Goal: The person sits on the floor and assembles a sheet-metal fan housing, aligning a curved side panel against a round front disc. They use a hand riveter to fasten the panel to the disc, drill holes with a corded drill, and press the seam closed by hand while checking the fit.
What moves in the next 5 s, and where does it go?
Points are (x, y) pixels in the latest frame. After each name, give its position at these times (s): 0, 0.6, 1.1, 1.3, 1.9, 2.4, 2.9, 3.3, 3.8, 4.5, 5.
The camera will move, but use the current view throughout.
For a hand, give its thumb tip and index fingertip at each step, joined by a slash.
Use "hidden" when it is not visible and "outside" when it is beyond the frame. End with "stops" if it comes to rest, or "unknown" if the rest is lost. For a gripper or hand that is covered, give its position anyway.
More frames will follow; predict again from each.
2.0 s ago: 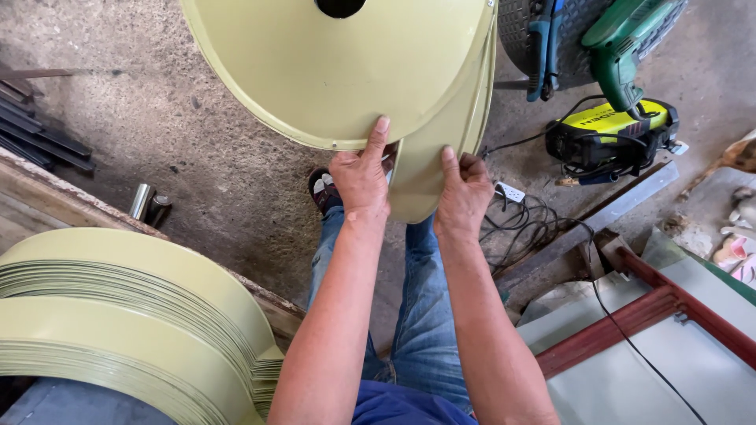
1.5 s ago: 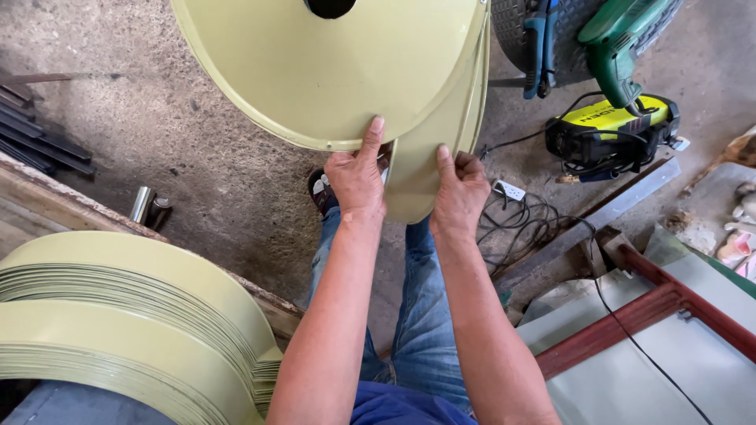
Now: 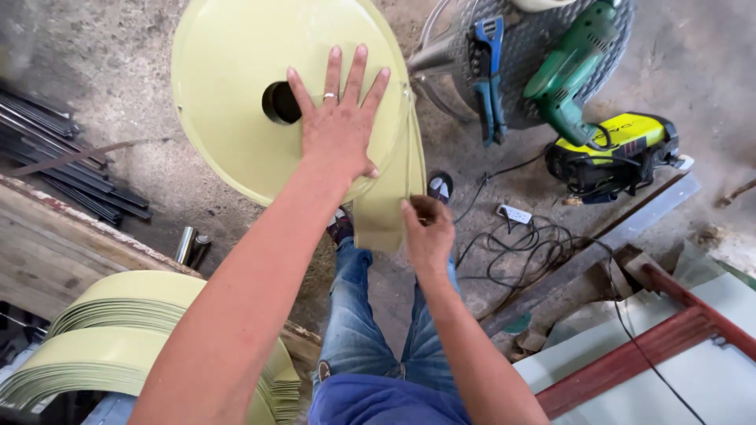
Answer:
green corded drill: (569, 68) (560, 69) (659, 97) (696, 242) (501, 223) (477, 201) (472, 190) (452, 176) (434, 170) (427, 165) (425, 175)
left hand: (369, 179)/(384, 69) (359, 194)/(375, 71) (369, 193)/(388, 71) (370, 191)/(392, 74) (374, 187)/(394, 76) (369, 173)/(395, 79) (364, 158)/(394, 80) (368, 140)/(395, 85) (364, 142)/(393, 85) (365, 155)/(397, 89) (374, 185)/(402, 88)
right hand: (410, 201)/(417, 201) (523, 122)/(596, 78) (630, 140)/(682, 117) (675, 262)/(705, 220) (487, 257)/(526, 195) (462, 233)/(494, 170) (454, 220)/(486, 159) (429, 201)/(465, 146) (415, 196)/(451, 139) (416, 197)/(449, 135) (414, 214)/(444, 145)

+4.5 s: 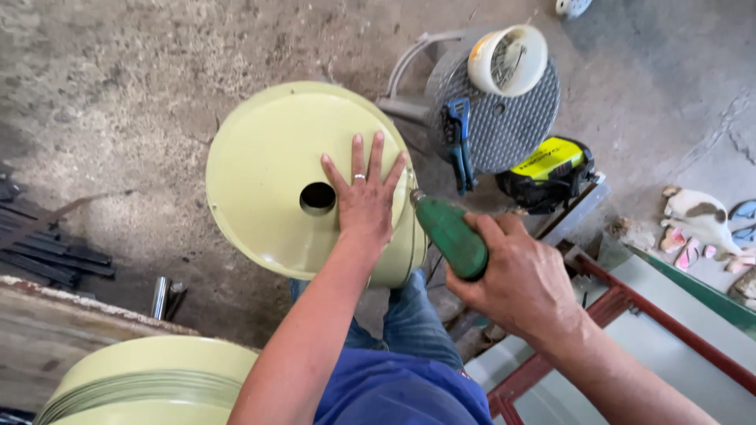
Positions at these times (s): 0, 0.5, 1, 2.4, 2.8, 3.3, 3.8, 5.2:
green corded drill: (449, 234) (482, 245) (509, 252) (609, 300) (678, 336) (560, 115) stops
blue hand riveter: (458, 142) (458, 142) (458, 142) (458, 142) (458, 142) (458, 142) (458, 142) (432, 166)
left hand: (378, 208)/(404, 151) (389, 235)/(409, 151) (388, 238)/(406, 147) (394, 237)/(410, 148) (401, 235)/(410, 144) (411, 227)/(419, 134) (411, 223)/(419, 133) (446, 198)/(403, 181)
right hand: (450, 271)/(470, 215) (448, 283)/(464, 220) (446, 283)/(466, 222) (557, 328)/(578, 277) (636, 288)/(566, 256) (522, 99)/(560, 116) (464, 129)/(493, 110) (442, 161)/(437, 157)

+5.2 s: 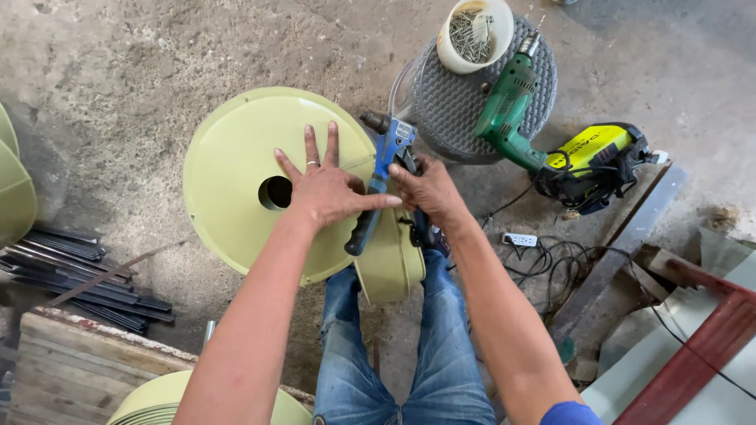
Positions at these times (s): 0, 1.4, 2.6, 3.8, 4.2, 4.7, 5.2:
blue hand riveter: (390, 175) (389, 175) (377, 178) (381, 178) (378, 175) (403, 168) (468, 170)
small silver blind rivet: hidden hidden (378, 109) (383, 110) (381, 109) (378, 107) (479, 97)
left hand: (394, 203)/(360, 195) (379, 203)/(361, 186) (372, 205)/(356, 184) (374, 203)/(356, 183) (373, 198)/(356, 183) (386, 205)/(358, 187) (359, 212)/(360, 195)
right hand: (392, 167)/(393, 165) (477, 34)/(474, 33) (368, 90)/(374, 98) (370, 98)/(378, 100) (410, 140)/(423, 145) (420, 146)/(410, 146) (475, 164)/(459, 154)

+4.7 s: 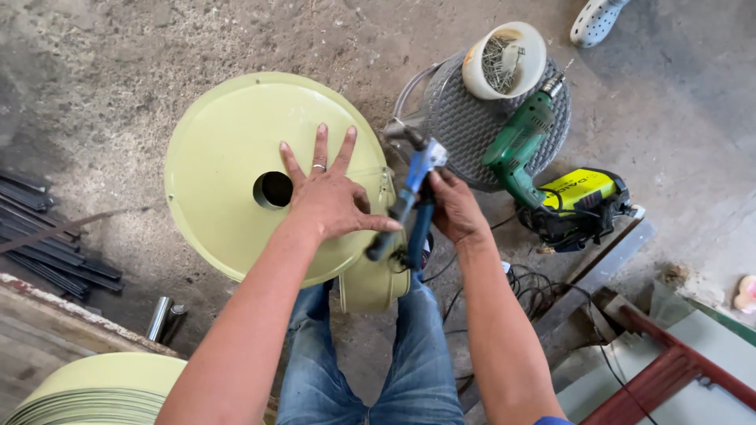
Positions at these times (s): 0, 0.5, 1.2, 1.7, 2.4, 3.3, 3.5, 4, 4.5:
blue hand riveter: (412, 191) (482, 213) (463, 231) (448, 219) (408, 192) (422, 198) (434, 214) stops
small silver blind rivet: (399, 124) (509, 143) (436, 176) (402, 186) hidden hidden hidden hidden hidden
left hand: (394, 234)/(365, 207) (361, 233)/(365, 215) (364, 231)/(367, 211) (363, 228)/(371, 210) (362, 197)/(362, 203) (411, 194)/(389, 175) stops
right hand: (434, 174)/(423, 170) (492, 210)/(476, 194) (468, 228)/(459, 226) (435, 222)/(448, 227) (424, 211)/(434, 210) (425, 217)/(432, 213) (446, 264)/(457, 225) (432, 260)/(452, 243) (433, 264)/(449, 245)

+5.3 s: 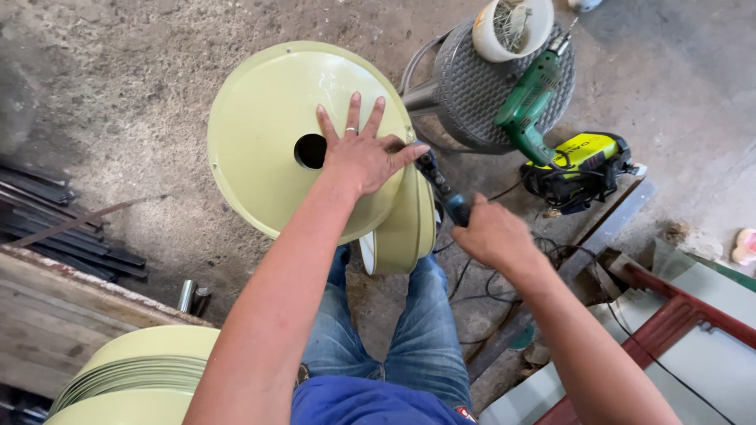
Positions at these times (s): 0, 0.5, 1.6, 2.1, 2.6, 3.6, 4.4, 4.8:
blue hand riveter: (439, 182) (447, 178) (432, 125) (386, 145) (392, 156) (394, 155) stops
left hand: (425, 152)/(400, 138) (421, 143)/(400, 138) (426, 148)/(391, 150) (386, 138)/(390, 143) (400, 132)/(386, 130) (404, 134)/(386, 117) (405, 134)/(386, 129) (405, 134)/(387, 134)
right hand: (457, 228)/(477, 198) (440, 221)/(451, 220) (427, 185)/(435, 153) (435, 199)/(439, 163) (505, 20)/(512, 7) outside (378, 74)/(364, 73) (376, 78)/(366, 80)

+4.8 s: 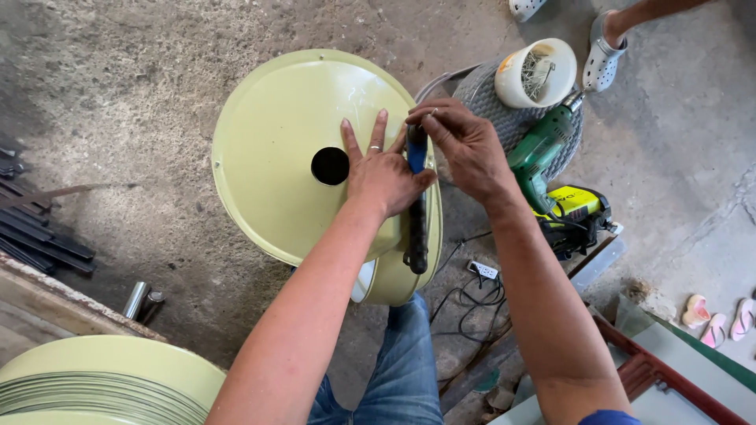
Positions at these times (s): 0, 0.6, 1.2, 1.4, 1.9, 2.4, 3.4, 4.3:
blue hand riveter: (417, 189) (419, 183) (435, 182) (462, 183) (501, 132) (523, 105) hidden hidden
small silver blind rivet: (415, 122) (426, 118) (391, 131) (438, 123) (480, 80) (491, 62) hidden hidden
left hand: (433, 176)/(408, 169) (435, 172)/(408, 169) (446, 175)/(429, 154) (468, 189)/(431, 193) (471, 204)/(424, 194) (436, 186)/(420, 185) outside outside
right hand: (425, 121)/(412, 120) (434, 180)/(437, 143) (442, 186)/(453, 158) (469, 184)/(468, 165) (483, 137)/(508, 129) (488, 122)/(530, 106) (353, 182)/(354, 148) outside

